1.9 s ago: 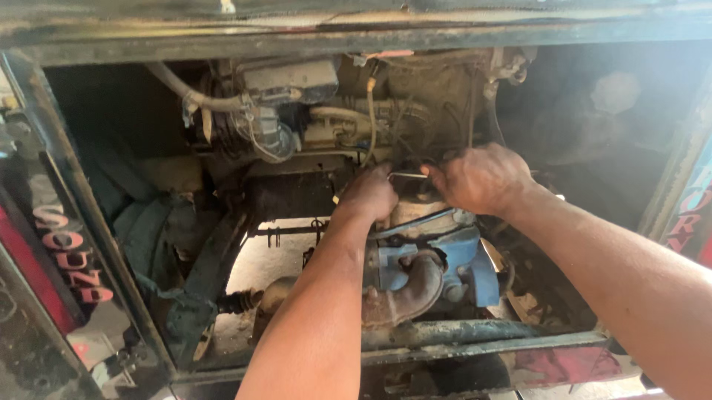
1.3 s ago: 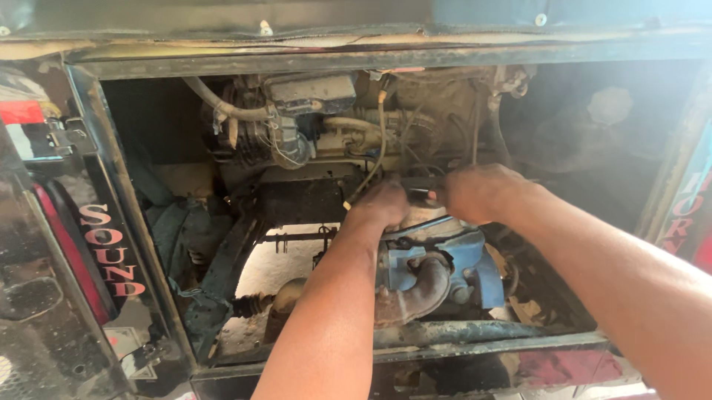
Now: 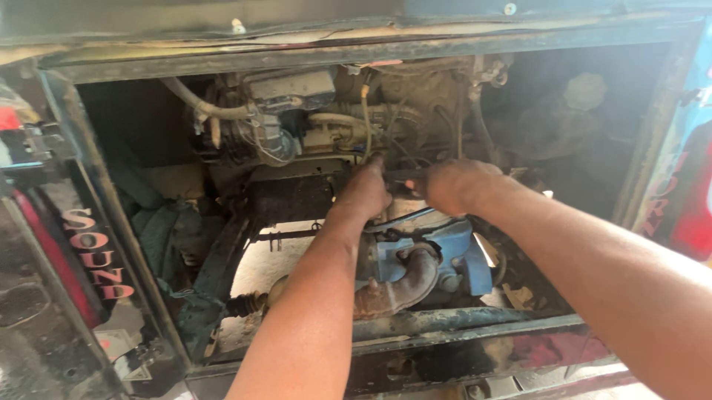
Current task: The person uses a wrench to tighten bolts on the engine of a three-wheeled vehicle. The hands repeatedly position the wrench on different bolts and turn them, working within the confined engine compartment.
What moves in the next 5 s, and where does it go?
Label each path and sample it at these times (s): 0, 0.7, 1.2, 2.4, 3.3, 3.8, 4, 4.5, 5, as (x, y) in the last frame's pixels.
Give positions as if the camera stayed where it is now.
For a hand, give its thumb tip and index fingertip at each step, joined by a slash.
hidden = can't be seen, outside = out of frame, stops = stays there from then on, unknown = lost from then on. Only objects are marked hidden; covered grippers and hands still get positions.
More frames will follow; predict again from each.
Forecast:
metal ring wrench: (425, 187) (423, 184) (431, 168) (428, 197) (441, 162) (386, 204) (410, 189) (414, 202) (406, 201)
left hand: (383, 195)/(383, 154) (380, 195)/(383, 180) (386, 195)/(385, 173) (378, 195)/(385, 182) (381, 198)/(383, 173) (387, 197)/(390, 184) (386, 195)/(388, 185) stops
right hand: (409, 183)/(428, 189) (409, 185)/(436, 195) (419, 142)/(435, 146) (456, 203)/(450, 199) (487, 150)/(487, 145) (387, 224)/(390, 211) (427, 196)/(432, 183) (431, 212)/(434, 201) (428, 216)/(430, 206)

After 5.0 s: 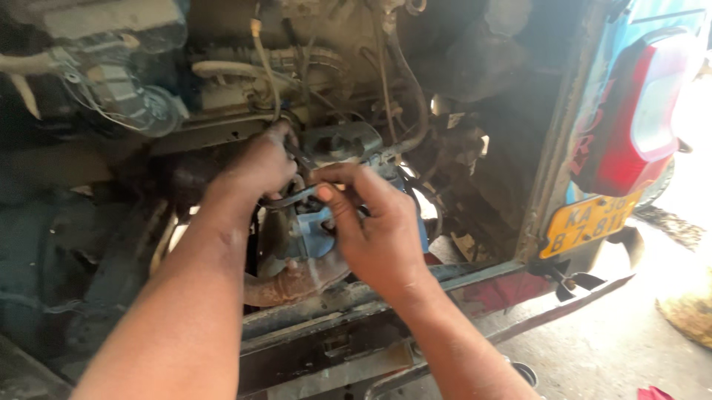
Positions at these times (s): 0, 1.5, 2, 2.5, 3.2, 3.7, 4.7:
metal ring wrench: (310, 169) (341, 112) (318, 135) (340, 131) (345, 126) (345, 117) (325, 146)
left hand: (290, 167)/(294, 145) (285, 148)/(278, 124) (287, 143)/(293, 126) (284, 154)/(290, 126) (281, 142)/(286, 115) (288, 151)/(288, 120) (278, 153)/(286, 124)
right hand: (319, 191)/(322, 176) (372, 87)/(375, 85) (319, 139)/(330, 130) (351, 132)/(365, 139) (361, 125)/(369, 126) (351, 104)/(357, 97) (327, 128)/(333, 128)

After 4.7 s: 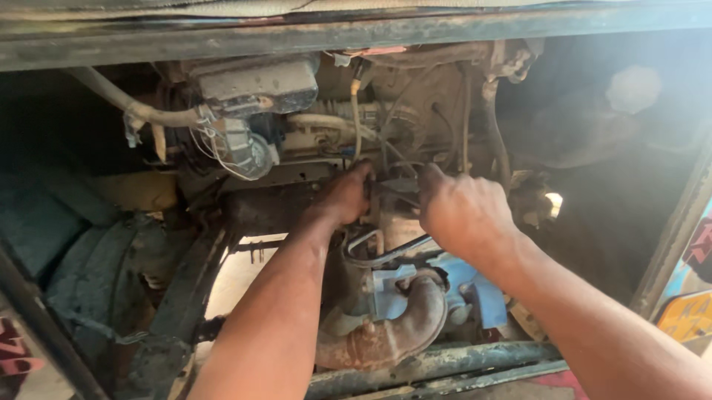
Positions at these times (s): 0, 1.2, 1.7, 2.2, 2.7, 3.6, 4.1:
metal ring wrench: (416, 203) (396, 202) (427, 185) (447, 211) (437, 228) (422, 237) (444, 240)
left hand: (362, 202)/(371, 175) (371, 205)/(375, 177) (362, 208)/(369, 178) (382, 216)/(383, 203) (382, 223)/(381, 207) (383, 221)/(386, 208) (379, 225)/(385, 206)
right hand: (433, 192)/(436, 191) (392, 215)/(402, 203) (481, 207)/(477, 196) (486, 209)/(499, 206) (478, 251)/(494, 252) (455, 273)/(461, 253) (485, 267)/(484, 254)

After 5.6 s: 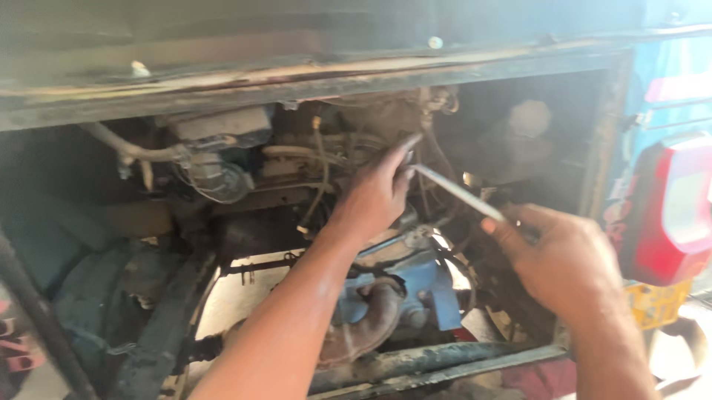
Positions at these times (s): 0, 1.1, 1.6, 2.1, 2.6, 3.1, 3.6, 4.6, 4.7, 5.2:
metal ring wrench: (467, 198) (428, 217) (478, 213) (449, 208) (445, 210) (442, 208) (452, 205) (466, 198) (467, 208) (425, 225)
left hand: (409, 175)/(414, 142) (423, 201)/(437, 197) (421, 212)/(433, 192) (432, 209)/(428, 198) (429, 208)/(435, 200) (424, 205)/(429, 202) (434, 204)/(432, 195) (429, 212)/(428, 198) (424, 210)/(427, 189) (421, 219)/(432, 203)
right hand: (488, 228)/(507, 217) (426, 237)/(436, 241) (507, 233)/(507, 229) (456, 219)/(459, 221) (437, 205)/(458, 218) (437, 214)/(450, 215) (433, 204)/(458, 208) (461, 214)/(476, 207) (476, 227)/(482, 219) (424, 251)/(424, 247)

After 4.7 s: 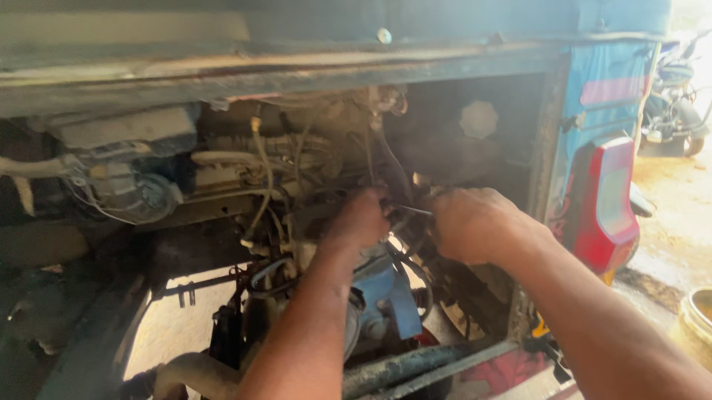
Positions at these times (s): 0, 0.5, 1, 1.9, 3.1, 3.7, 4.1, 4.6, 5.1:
metal ring wrench: (429, 213) (387, 236) (423, 194) (399, 246) (432, 192) (419, 230) (429, 197) (390, 235) (415, 202)
left hand: (384, 217)/(386, 194) (382, 227)/(392, 209) (393, 225)/(398, 197) (376, 226)/(385, 214) (388, 212)/(395, 191) (384, 221)/(391, 209) (392, 216)/(396, 201) (384, 209)/(390, 200) (373, 198)/(366, 176)
right hand: (441, 234)/(446, 225) (390, 271)/(389, 265) (457, 193)/(453, 186) (392, 271)/(393, 253) (453, 186)/(451, 182) (438, 239)/(429, 232) (456, 193)/(450, 185) (390, 256)/(386, 251) (428, 198)/(418, 200)

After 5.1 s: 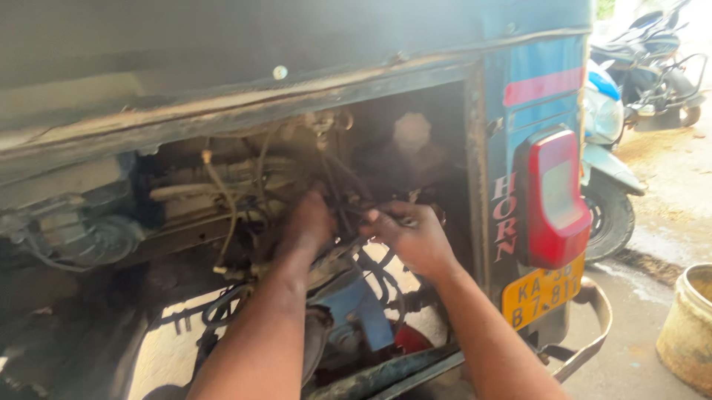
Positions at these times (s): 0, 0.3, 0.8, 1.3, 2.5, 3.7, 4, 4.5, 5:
metal ring wrench: (369, 216) (371, 211) (368, 198) (364, 216) (354, 205) (358, 208) (361, 201) (380, 210) (342, 230)
left hand: (333, 215)/(325, 193) (334, 212)/(329, 194) (333, 207)/(333, 186) (338, 217)/(336, 199) (327, 213)/(326, 203) (335, 209)/(336, 208) (336, 212)/(337, 212) (336, 211)/(326, 203) (332, 212)/(337, 208)
right hand: (371, 214)/(366, 216) (393, 221)/(393, 219) (402, 203)/(386, 198) (396, 233)/(397, 223) (349, 222)/(360, 225) (346, 208)/(369, 210) (348, 206)/(367, 205) (389, 227)/(398, 227) (334, 238)/(341, 233)

